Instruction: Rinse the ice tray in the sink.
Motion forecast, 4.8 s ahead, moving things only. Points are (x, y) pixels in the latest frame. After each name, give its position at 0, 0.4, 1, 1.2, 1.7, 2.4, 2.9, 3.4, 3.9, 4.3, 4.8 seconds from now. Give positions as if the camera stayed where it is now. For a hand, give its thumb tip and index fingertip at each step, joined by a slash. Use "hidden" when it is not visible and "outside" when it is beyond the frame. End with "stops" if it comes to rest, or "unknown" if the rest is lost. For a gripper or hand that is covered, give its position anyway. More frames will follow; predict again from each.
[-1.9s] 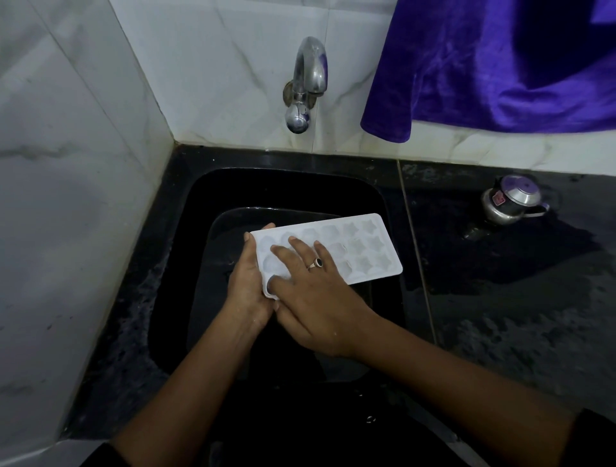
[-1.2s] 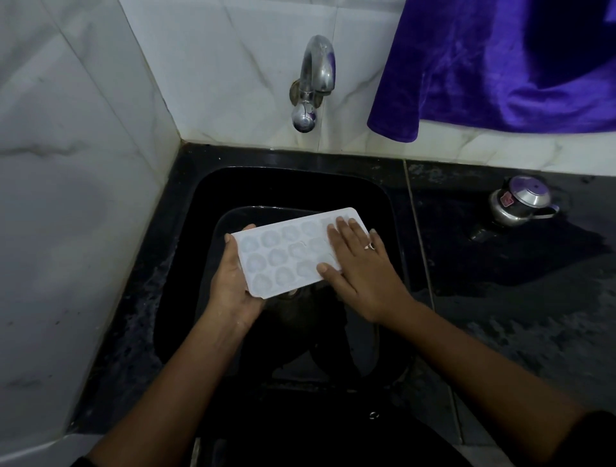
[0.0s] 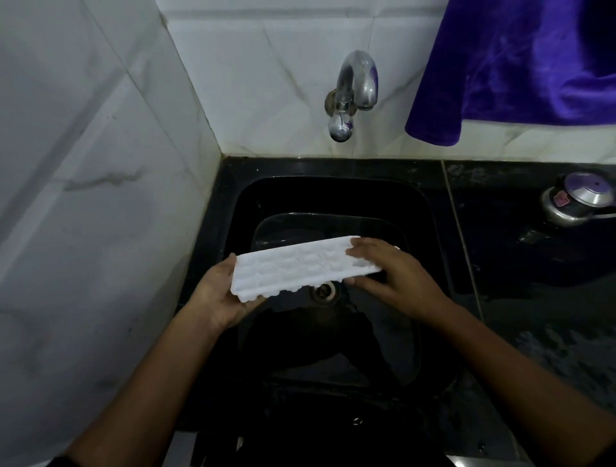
white ice cube tray: (310, 265) (318, 244) (309, 233) (299, 238) (300, 221) (299, 223) (299, 221) (282, 213) (290, 215) (290, 215) (306, 219)
left hand: (236, 254)/(263, 261) (239, 212)/(275, 227) (231, 215)/(265, 221) (240, 221)/(262, 225) (239, 211)/(259, 209) (238, 214)/(259, 213) (241, 210)/(272, 207) (225, 206)/(260, 202) (233, 203)/(260, 200) (232, 203)/(261, 199) (253, 201)/(282, 198)
right hand: (352, 275)/(350, 249) (361, 220)/(377, 222) (352, 258)/(353, 237) (340, 256)/(344, 231) (344, 114)/(338, 127) (339, 118)/(346, 131) (363, 213)/(353, 212) (349, 202)/(339, 201) (352, 190)/(346, 202) (350, 191)/(344, 206) (345, 183)/(358, 179)

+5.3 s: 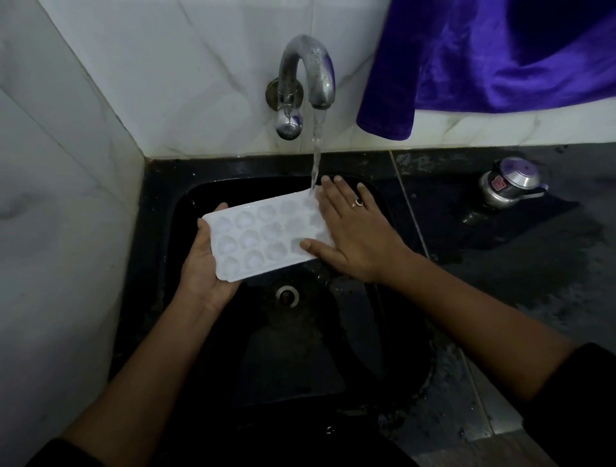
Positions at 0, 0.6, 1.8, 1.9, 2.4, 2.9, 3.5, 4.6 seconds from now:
white ice cube tray: (280, 231) (290, 225) (333, 219) (338, 219) (350, 207) (349, 210) (336, 220) (297, 242)
left hand: (207, 218)/(231, 216) (219, 211)/(246, 207) (253, 203)/(287, 197) (259, 204)/(296, 204) (263, 192)/(298, 190) (264, 201)/(297, 195) (253, 213)/(284, 206) (227, 231)/(260, 222)
right hand: (305, 238)/(322, 190) (302, 248)/(314, 193) (302, 280)/(297, 229) (303, 257)/(302, 210) (296, 268)/(292, 219) (304, 250)/(290, 214) (300, 256)/(279, 222) (315, 222)/(314, 208)

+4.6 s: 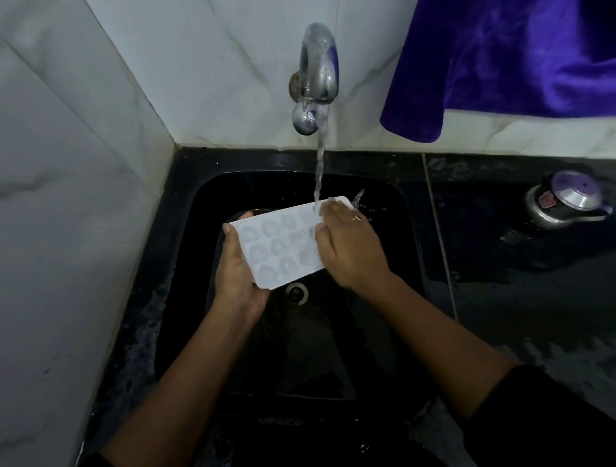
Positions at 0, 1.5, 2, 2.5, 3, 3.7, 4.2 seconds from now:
white ice cube tray: (300, 241) (309, 226) (300, 222) (289, 230) (302, 234) (319, 238) (316, 233)
left hand: (229, 222)/(265, 217) (260, 204)/(277, 206) (243, 203)/(264, 202) (224, 212)/(247, 209) (244, 217)/(264, 214) (282, 215)/(297, 213) (281, 212)/(293, 209)
right hand: (320, 222)/(326, 208) (330, 245)/(325, 251) (311, 254)/(305, 255) (342, 241)/(338, 245) (305, 249)/(310, 237) (318, 218)/(335, 215) (293, 234)/(306, 214)

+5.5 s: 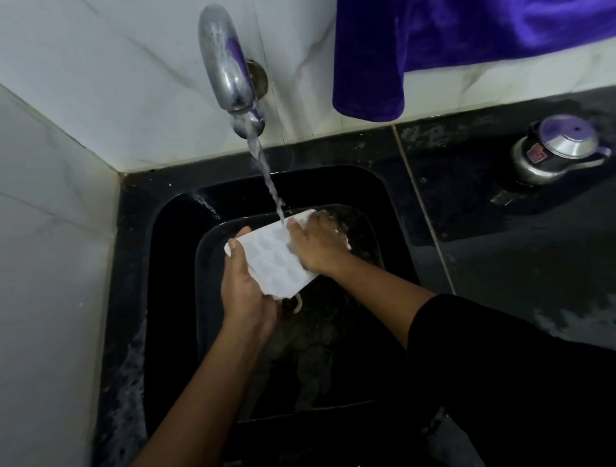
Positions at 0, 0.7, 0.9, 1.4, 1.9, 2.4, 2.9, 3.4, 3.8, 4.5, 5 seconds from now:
white ice cube tray: (286, 252) (270, 249) (263, 244) (272, 254) (275, 259) (308, 245) (316, 246) (315, 253) (303, 246) (318, 236) (311, 243)
left hand: (232, 240)/(248, 229) (215, 242)/(235, 231) (204, 239)/(226, 226) (215, 240)/(238, 230) (187, 232)/(226, 228) (324, 249)/(294, 219) (328, 233)/(300, 207) (311, 226)/(276, 209) (337, 223)/(299, 209) (329, 235)/(294, 211) (281, 222)/(244, 210)
right hand: (284, 231)/(307, 224) (284, 244)/(311, 231) (274, 242)/(296, 220) (270, 229)/(290, 216) (318, 210)/(310, 229) (361, 213)/(333, 229) (368, 216)/(349, 229) (369, 215)/(355, 231) (354, 212)/(335, 226) (372, 210)/(353, 223) (364, 208)/(349, 222)

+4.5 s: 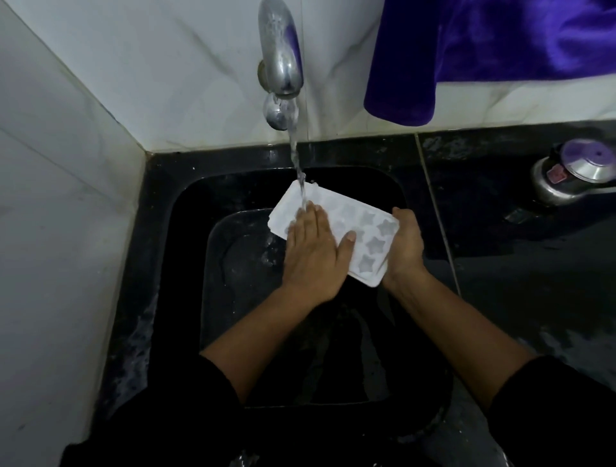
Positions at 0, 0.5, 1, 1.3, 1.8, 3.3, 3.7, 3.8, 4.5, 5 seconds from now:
white ice cube tray: (334, 231) (326, 238) (301, 231) (295, 230) (346, 218) (343, 193) (339, 200) (349, 210) (321, 215) (280, 210)
left hand: (345, 231)/(312, 206) (299, 214)/(263, 200) (341, 231)/(317, 204) (283, 198)/(313, 208) (275, 193)/(315, 193) (271, 187)/(312, 188) (276, 196)/(305, 193) (280, 202)/(304, 194) (249, 211)/(267, 197) (221, 215)/(236, 199)
right hand: (390, 212)/(370, 222) (382, 209)/(366, 221) (356, 184)/(327, 201) (314, 200)/(299, 222) (300, 241)/(306, 199) (288, 278)/(291, 209) (290, 259)/(299, 195) (290, 232)/(308, 173) (274, 248)/(290, 186) (270, 290)/(281, 219)

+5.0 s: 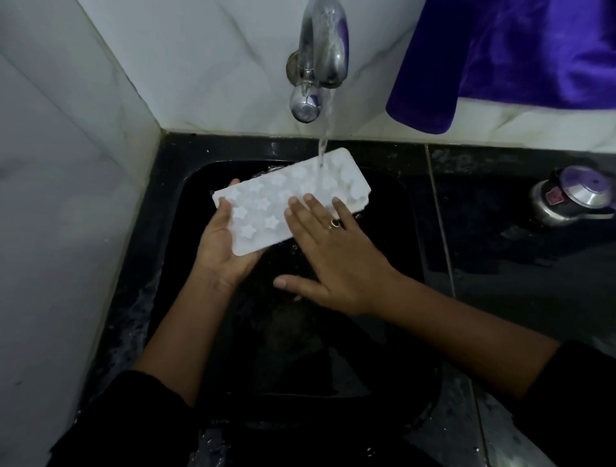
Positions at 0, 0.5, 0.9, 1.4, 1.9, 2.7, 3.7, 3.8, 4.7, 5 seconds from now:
white ice cube tray: (293, 200) (295, 212) (289, 219) (275, 223) (283, 228) (324, 232) (327, 232) (321, 224) (295, 224) (301, 228)
left hand: (236, 198)/(250, 184) (237, 208)/(250, 195) (226, 219)/(239, 204) (217, 222)/(233, 205) (234, 222)/(256, 205) (294, 206)/(313, 207) (303, 201)/(331, 207) (295, 200)/(323, 203) (258, 207)/(282, 204) (267, 207)/(286, 207)
right hand: (280, 273)/(295, 207) (295, 224)/(316, 170) (284, 227)/(310, 175) (274, 268)/(298, 212) (303, 213)/(337, 197) (324, 184)/(344, 202) (314, 198)/(320, 204) (305, 206)/(308, 211) (305, 219)/(319, 225) (313, 227)/(331, 221)

